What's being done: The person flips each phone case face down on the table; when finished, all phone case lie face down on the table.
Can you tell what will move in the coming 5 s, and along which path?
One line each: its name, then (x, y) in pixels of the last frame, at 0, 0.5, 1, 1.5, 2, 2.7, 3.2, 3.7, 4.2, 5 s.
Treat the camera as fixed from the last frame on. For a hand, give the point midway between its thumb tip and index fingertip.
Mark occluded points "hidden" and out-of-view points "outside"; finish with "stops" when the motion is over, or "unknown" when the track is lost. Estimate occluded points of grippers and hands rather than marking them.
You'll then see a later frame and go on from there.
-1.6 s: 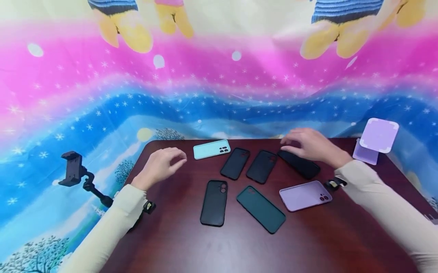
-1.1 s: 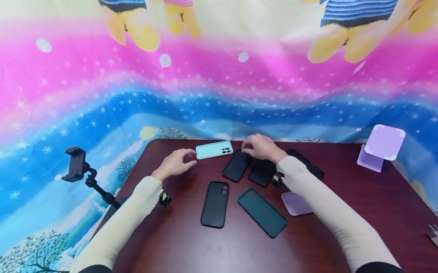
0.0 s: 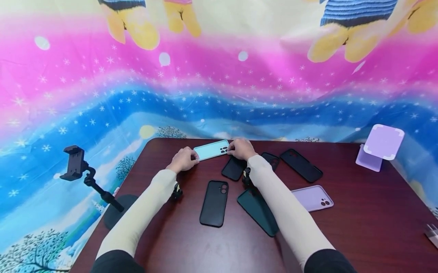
mint green phone case: (211, 150) (213, 149) (212, 144) (214, 144) (213, 136) (213, 135) (216, 137) (214, 138) (214, 143) (210, 147)
left hand: (200, 162) (201, 160) (198, 155) (197, 152) (192, 146) (193, 147) (199, 143) (203, 149) (206, 154) (204, 156)
right hand: (229, 153) (231, 148) (231, 140) (232, 131) (237, 131) (237, 125) (239, 123) (236, 120) (230, 123) (221, 129)

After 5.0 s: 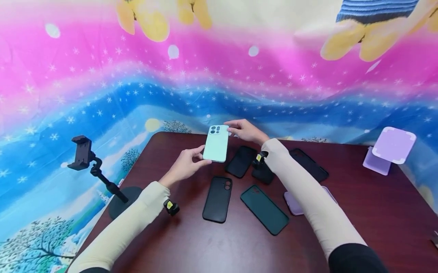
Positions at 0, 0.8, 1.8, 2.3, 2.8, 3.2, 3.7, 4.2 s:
mint green phone case: (216, 143) (214, 152) stops
black phone case: (241, 162) (241, 162) (241, 162) (241, 162) (241, 162) (241, 162) (243, 160) (245, 152)
left hand: (210, 152) (209, 163) (206, 163) (221, 155) (230, 168) (230, 170) (229, 171) (231, 165)
right hand: (227, 125) (224, 138) (222, 138) (244, 126) (257, 137) (255, 150) (258, 154) (259, 145)

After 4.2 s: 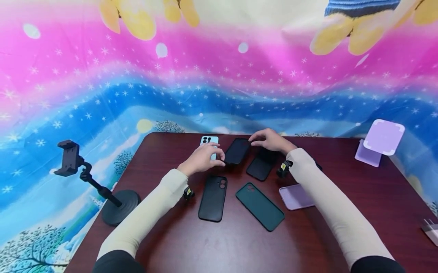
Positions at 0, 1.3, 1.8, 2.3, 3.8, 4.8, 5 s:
black phone case: (237, 152) (245, 151) (248, 151) (249, 152) (239, 145) (238, 146) (237, 150)
left hand: (225, 164) (238, 171) (238, 170) (240, 171) (236, 152) (235, 154) (234, 158)
right hand: (252, 142) (257, 132) (253, 132) (253, 135) (254, 126) (249, 130) (246, 135)

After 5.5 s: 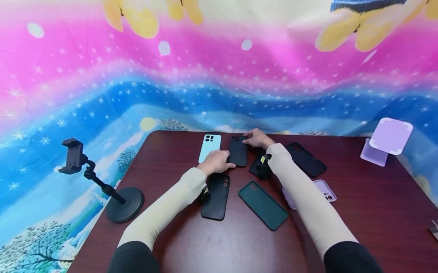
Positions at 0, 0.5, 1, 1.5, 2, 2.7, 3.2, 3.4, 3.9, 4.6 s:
black phone case: (259, 166) (259, 166) (259, 166) (259, 166) (259, 166) (259, 166) (270, 164) (270, 165) (272, 161) (281, 161)
left hand: (235, 163) (235, 163) (236, 157) (254, 170) (258, 173) (257, 174) (257, 175) (258, 177) (259, 172) (265, 177)
right hand: (245, 139) (245, 139) (249, 135) (290, 146) (300, 156) (284, 153) (282, 157) (283, 158) (283, 150) (284, 140)

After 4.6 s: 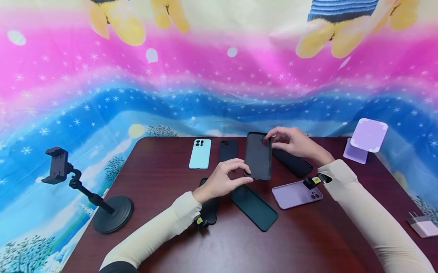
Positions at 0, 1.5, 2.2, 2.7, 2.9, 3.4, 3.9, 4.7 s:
left hand: (254, 178) (251, 163) (252, 165) (254, 169) (254, 167) (257, 164) (256, 168) (254, 170)
right hand: (271, 142) (268, 138) (270, 137) (269, 137) (269, 137) (267, 138) (263, 143) (262, 144)

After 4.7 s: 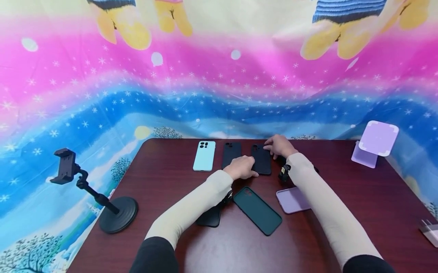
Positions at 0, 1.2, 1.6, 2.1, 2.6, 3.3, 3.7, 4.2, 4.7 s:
black phone case: (283, 160) (283, 160) (283, 160) (304, 161) (296, 144) (295, 148) (297, 152) (296, 145) (301, 143)
left hand: (258, 173) (282, 164) (280, 157) (281, 159) (280, 145) (272, 142) (272, 141) (274, 135) (277, 135)
right hand: (267, 146) (320, 163) (320, 171) (321, 175) (319, 166) (309, 159) (310, 159) (310, 160) (304, 162)

